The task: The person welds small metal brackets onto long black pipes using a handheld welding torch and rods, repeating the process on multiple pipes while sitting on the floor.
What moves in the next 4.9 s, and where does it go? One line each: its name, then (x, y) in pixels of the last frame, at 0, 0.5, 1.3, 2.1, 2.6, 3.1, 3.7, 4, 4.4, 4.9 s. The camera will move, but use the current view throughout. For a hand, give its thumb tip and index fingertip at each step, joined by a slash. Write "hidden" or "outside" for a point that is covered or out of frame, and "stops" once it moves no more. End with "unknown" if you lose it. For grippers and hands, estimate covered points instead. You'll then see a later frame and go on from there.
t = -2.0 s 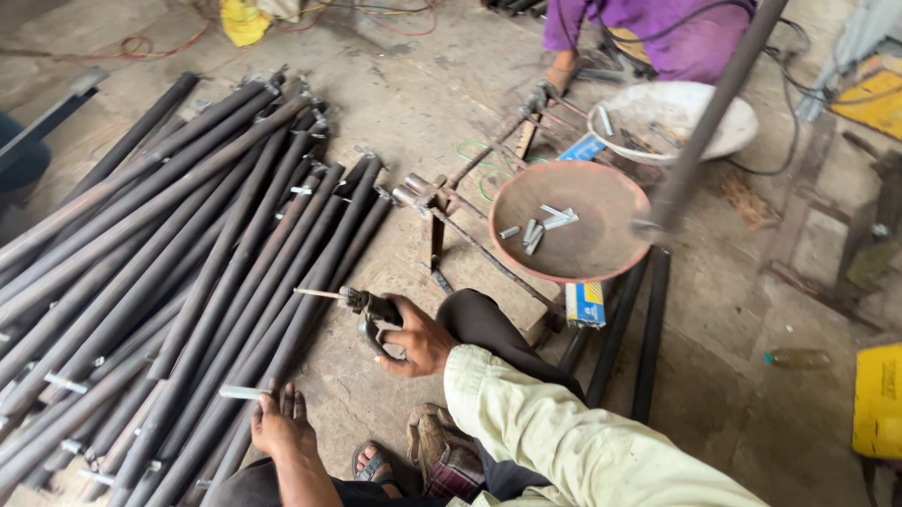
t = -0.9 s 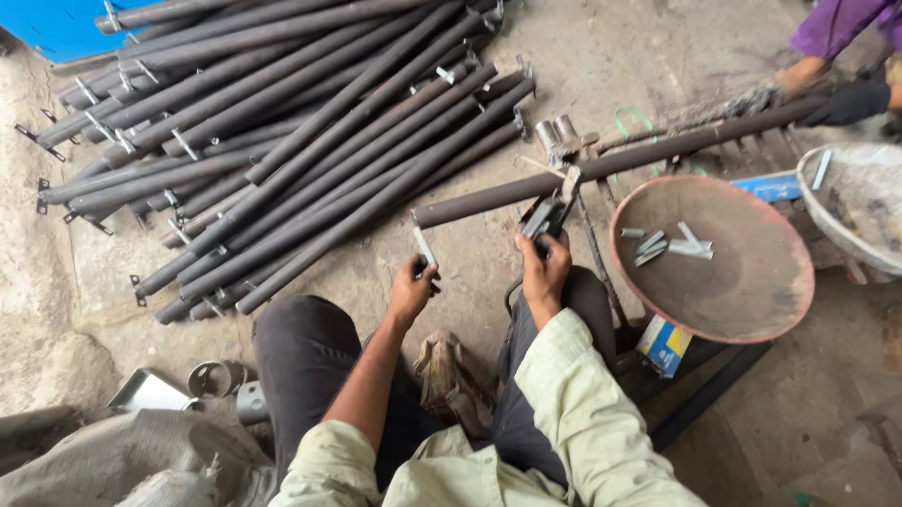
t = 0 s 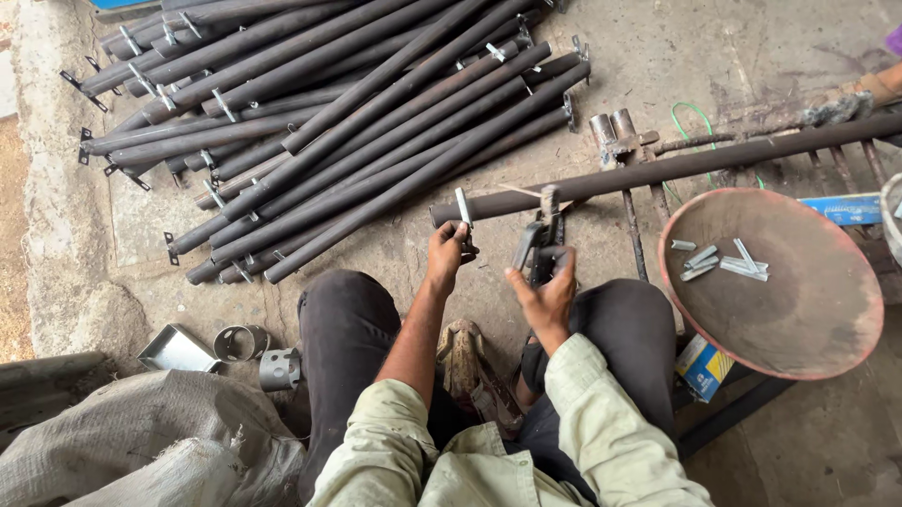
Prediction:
black welding electrode holder with rod: (541, 239) (542, 236) (529, 235) (537, 232) (514, 234) (507, 237) stops
small silver metal bracket: (464, 208) (451, 209) (437, 196) (449, 204) (456, 207) stops
left hand: (465, 223)/(469, 233) (454, 226)/(458, 233) (439, 217)/(439, 219) (451, 220)/(456, 228) (458, 222)/(463, 234) (458, 223)/(464, 233) (459, 223)/(466, 230) stops
right hand: (512, 267)/(543, 252) (542, 241)/(528, 244) (501, 257)/(543, 226) (505, 254)/(552, 227) (484, 267)/(529, 226) (479, 271)/(519, 227) stops

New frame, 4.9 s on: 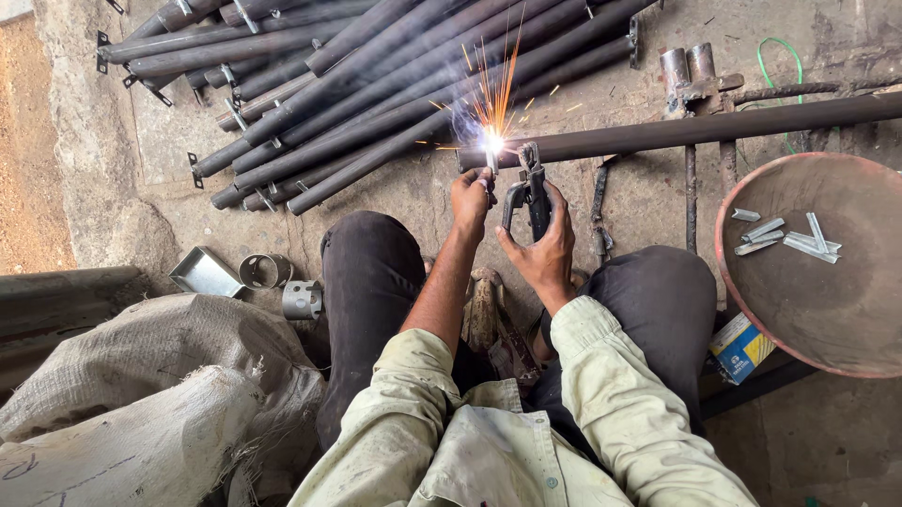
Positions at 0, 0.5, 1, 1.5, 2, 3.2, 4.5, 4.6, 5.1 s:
black welding electrode holder with rod: (534, 193) (535, 193) (544, 190) (537, 191) (535, 192) (538, 192) (471, 193) (472, 189) (471, 184)
left hand: (487, 170)/(494, 176) (487, 168)/(494, 175) (487, 167)/(493, 176) (487, 166)/(494, 176) (487, 166)/(495, 173) (488, 170)/(492, 185) (347, 112)/(377, 135) stops
right hand: (499, 229)/(546, 183) (500, 228)/(547, 182) (504, 223)/(558, 180) (502, 226)/(548, 180) (500, 227)/(547, 180) (501, 226)/(549, 180) (484, 225)/(482, 195) stops

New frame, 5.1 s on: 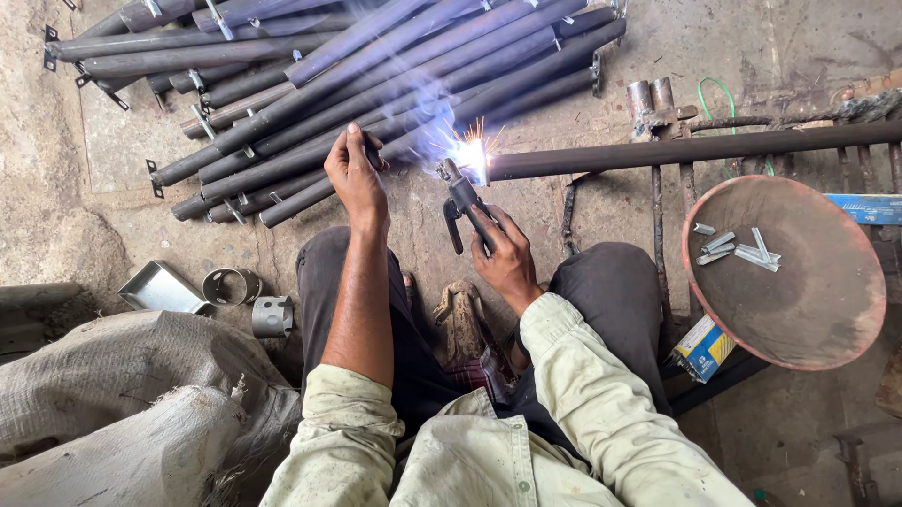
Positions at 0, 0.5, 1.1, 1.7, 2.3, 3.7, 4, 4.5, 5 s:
black welding electrode holder with rod: (464, 200) (465, 197) (463, 200) (465, 200) (465, 198) (467, 205) (503, 199) (609, 187) (621, 186)
left hand: (349, 125)/(376, 147) (349, 124)/(374, 147) (350, 125)/(376, 148) (351, 127)/(378, 148) (353, 127)/(378, 148) (353, 126)/(378, 148) (353, 131)/(376, 151) (466, 178)/(451, 187) (657, 358)/(653, 351)
right hand: (476, 235)/(475, 206) (477, 233)/(477, 205) (476, 236)/(475, 206) (477, 235)/(476, 208) (476, 236)/(478, 209) (482, 240)/(485, 213) (520, 231)/(529, 208) (602, 223)/(629, 225) (622, 193)/(619, 192)

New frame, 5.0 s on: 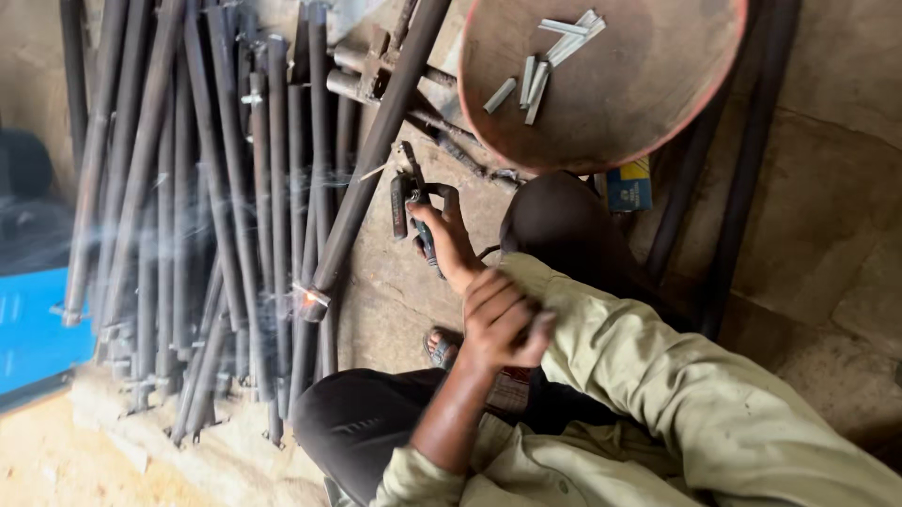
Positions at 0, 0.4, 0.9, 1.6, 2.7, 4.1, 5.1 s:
black welding electrode holder with rod: (411, 197) (414, 191) (434, 169) hidden (427, 203) (479, 171) (417, 165)
small silver metal bracket: hidden hidden hidden hidden (547, 29) (362, 287) (419, 312)
left hand: (545, 310)/(537, 308) (637, 103)/(637, 95) (557, 48)/(554, 58) (531, 74)/(522, 71) (570, 39)/(579, 14) (338, 276)/(336, 259) (343, 291)/(343, 282)
right hand: (414, 207)/(423, 195) (406, 208)/(425, 188) (431, 191)/(426, 193) (451, 129)/(451, 123) (423, 222)/(429, 202) (478, 156)/(471, 164) (438, 181)/(440, 192)

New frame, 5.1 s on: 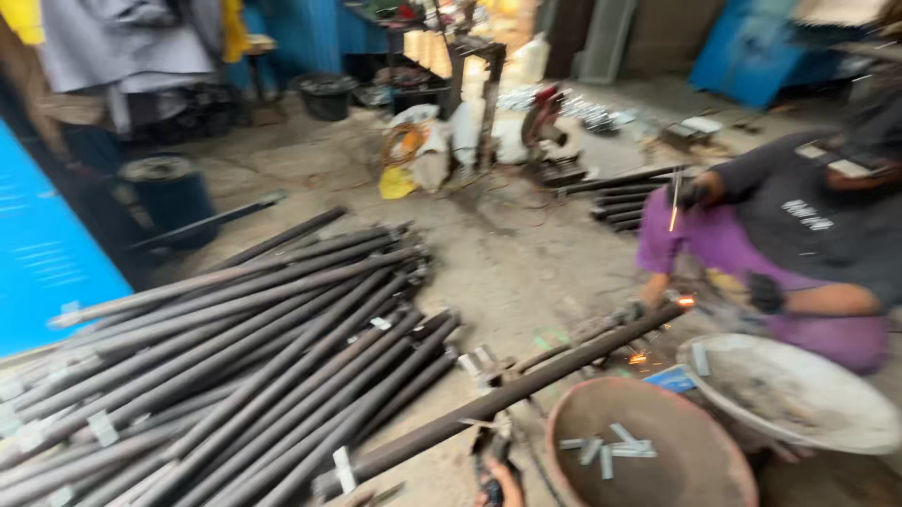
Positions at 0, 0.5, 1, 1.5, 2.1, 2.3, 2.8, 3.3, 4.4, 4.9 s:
black welding electrode holder with rod: (495, 451) outside outside outside outside outside outside outside outside outside
left hand: (379, 469)/(382, 467) outside outside outside/(497, 503) outside outside outside outside outside outside
right hand: (498, 473)/(490, 485) outside outside outside outside outside outside outside outside outside

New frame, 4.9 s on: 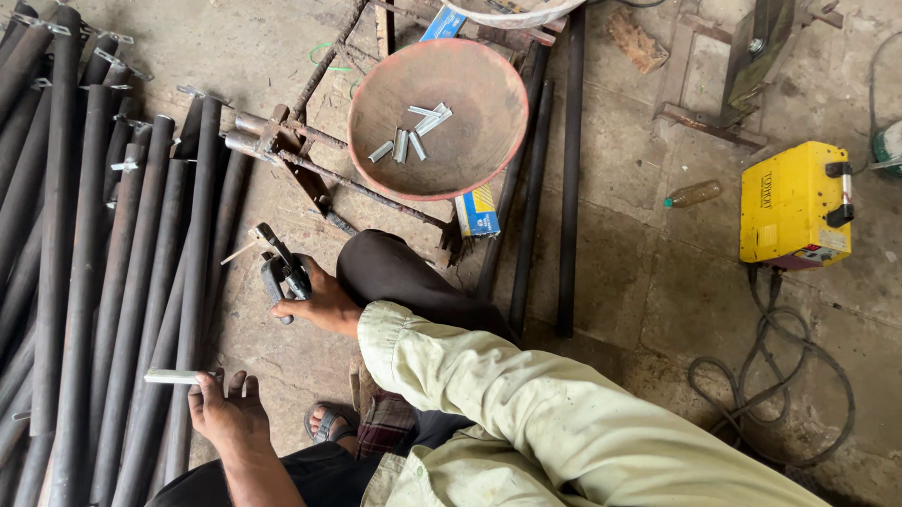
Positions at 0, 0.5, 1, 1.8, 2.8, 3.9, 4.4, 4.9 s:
black welding electrode holder with rod: (283, 269) (283, 280) (280, 305) (297, 268) (290, 305) (274, 312) (270, 308) (286, 311)
small silver metal bracket: (173, 376) (161, 393) (173, 390) (237, 363) (238, 358) (188, 398) (175, 399) (228, 362)
left hand: (196, 376)/(204, 376) (194, 374)/(195, 378) (209, 377)/(210, 378) (262, 369)/(269, 370) (258, 369)/(265, 366) (214, 398)/(220, 399) (213, 403)/(209, 403) (249, 370)/(258, 367)
right hand: (276, 313)/(287, 264) (278, 324)/(286, 270) (284, 350)/(278, 281) (297, 304)/(292, 261) (294, 349)/(293, 286) (274, 358)/(286, 299) (267, 355)/(277, 288) (289, 354)/(300, 293)

